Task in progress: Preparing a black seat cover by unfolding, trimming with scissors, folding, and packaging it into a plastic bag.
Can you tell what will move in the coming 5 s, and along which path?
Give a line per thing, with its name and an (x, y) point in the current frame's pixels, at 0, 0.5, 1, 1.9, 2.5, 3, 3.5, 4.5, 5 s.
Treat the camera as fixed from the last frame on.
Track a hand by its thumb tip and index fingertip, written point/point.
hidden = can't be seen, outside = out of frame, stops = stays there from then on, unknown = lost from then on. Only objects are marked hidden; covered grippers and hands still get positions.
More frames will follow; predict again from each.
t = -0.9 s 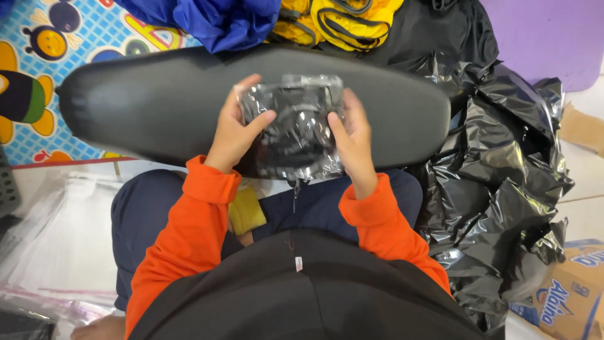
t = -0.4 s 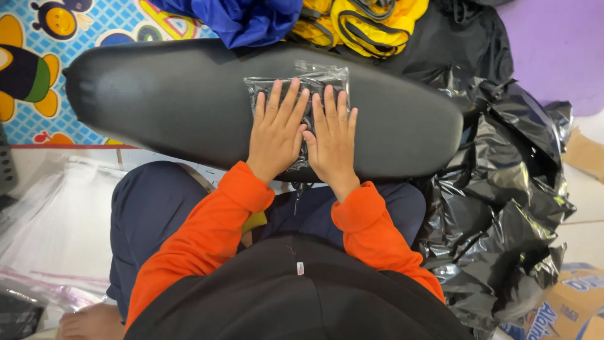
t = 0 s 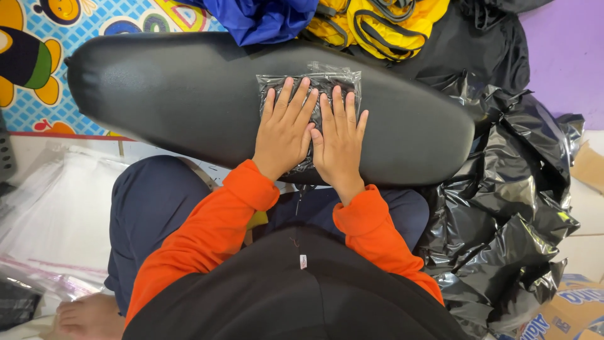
black seat cover in clear plastic bag: (310, 115) (309, 118) (265, 143) (317, 124) (319, 120) (312, 123) (347, 101) (342, 108) (342, 114)
black plastic mailer bag: hidden outside outside outside outside outside (226, 227) (232, 106) (233, 114)
left hand: (313, 123)/(317, 90) (279, 120)/(263, 95) (226, 151)/(209, 129) outside outside outside (169, 115)/(154, 85) (221, 114)/(219, 111) (243, 112)/(233, 113)
right hand: (312, 128)/(322, 96) (337, 118)/(377, 85) (291, 141)/(302, 96) (341, 138)/(358, 107) (342, 132)/(361, 104) (337, 127)/(352, 98) (381, 118)/(390, 98) (381, 121)/(382, 92) (379, 123)/(378, 95)

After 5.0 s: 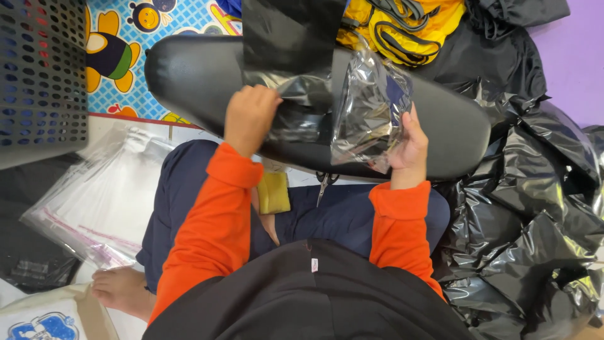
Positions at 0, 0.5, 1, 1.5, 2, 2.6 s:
black seat cover in clear plastic bag: (372, 109) (384, 159) (373, 140) (351, 165) (345, 165) (345, 161)
black plastic mailer bag: (291, 64) (293, 73) (284, 82) (272, 92) (284, 86) (298, 86)
left hand: (285, 97)/(276, 98) (321, 125)/(326, 114) (327, 127)/(341, 105) (319, 139)/(340, 107) (319, 146)/(345, 111) (330, 138)/(353, 113)
right hand: (407, 116)/(407, 91) (406, 148)/(408, 115) (385, 138)/(402, 106) (361, 161)/(354, 130) (345, 153)/(342, 131) (359, 135)/(352, 124)

